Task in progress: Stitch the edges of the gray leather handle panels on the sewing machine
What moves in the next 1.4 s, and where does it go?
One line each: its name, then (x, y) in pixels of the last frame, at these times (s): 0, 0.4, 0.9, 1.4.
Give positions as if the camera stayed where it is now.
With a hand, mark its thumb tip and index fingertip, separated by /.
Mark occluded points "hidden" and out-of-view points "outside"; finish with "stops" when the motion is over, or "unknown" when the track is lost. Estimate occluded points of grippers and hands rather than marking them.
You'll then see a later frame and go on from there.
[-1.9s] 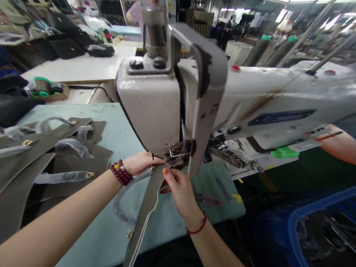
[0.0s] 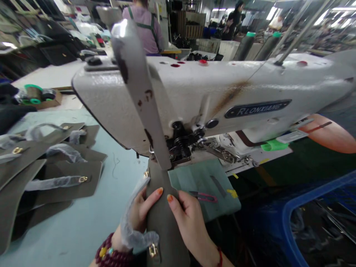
gray leather panel with plastic-wrapped handle: (165, 215) (164, 213) (162, 205) (160, 190)
left hand: (162, 185)/(164, 179) (162, 188)/(163, 185) (158, 176)/(164, 169) (157, 163)/(161, 158)
right hand: (170, 195)/(171, 209) (169, 196)/(170, 211) (167, 186)/(169, 200) (164, 171)/(165, 184)

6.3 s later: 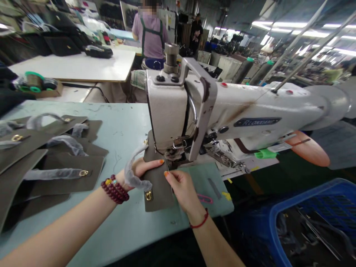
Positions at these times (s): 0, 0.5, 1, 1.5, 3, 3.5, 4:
right hand: (165, 173)/(163, 185) (167, 169)/(166, 181) (167, 168)/(166, 179) (167, 167)/(165, 179) (177, 163)/(178, 173) (171, 168)/(168, 177) (168, 170)/(168, 182)

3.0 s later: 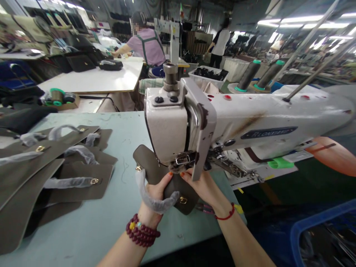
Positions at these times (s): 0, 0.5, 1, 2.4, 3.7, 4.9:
gray leather panel with plastic-wrapped handle: (166, 180) (166, 180) (160, 178) (159, 176) (147, 184) (132, 192)
right hand: (182, 173)/(183, 183) (176, 179)/(173, 187) (173, 181)/(173, 193) (173, 178)/(170, 191) (181, 184)/(176, 192) (174, 175)/(176, 189)

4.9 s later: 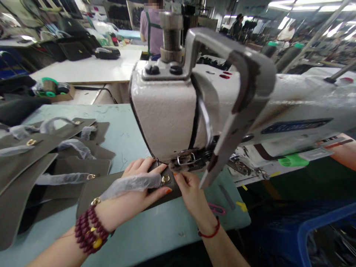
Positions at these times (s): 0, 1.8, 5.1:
gray leather panel with plastic-wrapped handle: (129, 191) (148, 170) (160, 221)
right hand: (175, 173)/(177, 188) (175, 170)/(167, 181) (172, 174)/(173, 188)

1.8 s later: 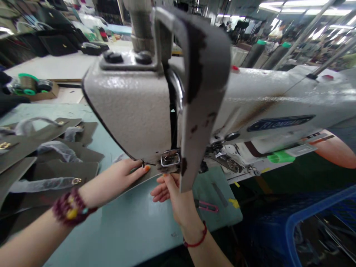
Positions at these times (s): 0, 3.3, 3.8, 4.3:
gray leather panel with plastic-wrapped handle: (136, 172) (150, 224) (161, 224) (163, 217)
right hand: (166, 170)/(157, 182) (162, 175)/(164, 189) (164, 175)/(167, 190) (165, 178)/(175, 192)

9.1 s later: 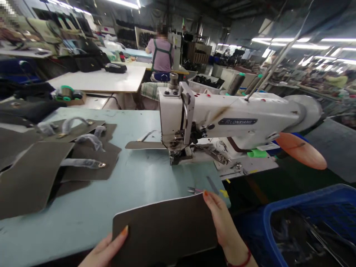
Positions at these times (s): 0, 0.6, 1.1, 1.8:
gray leather panel with plastic-wrapped handle: (165, 230) (110, 204) (135, 207) (145, 195)
left hand: (122, 224)/(137, 220) (109, 242)/(115, 207) (126, 251)/(126, 237) (150, 206)/(155, 201)
right hand: (204, 191)/(199, 199) (156, 215)/(150, 207) (164, 202)/(161, 212) (158, 221)/(156, 239)

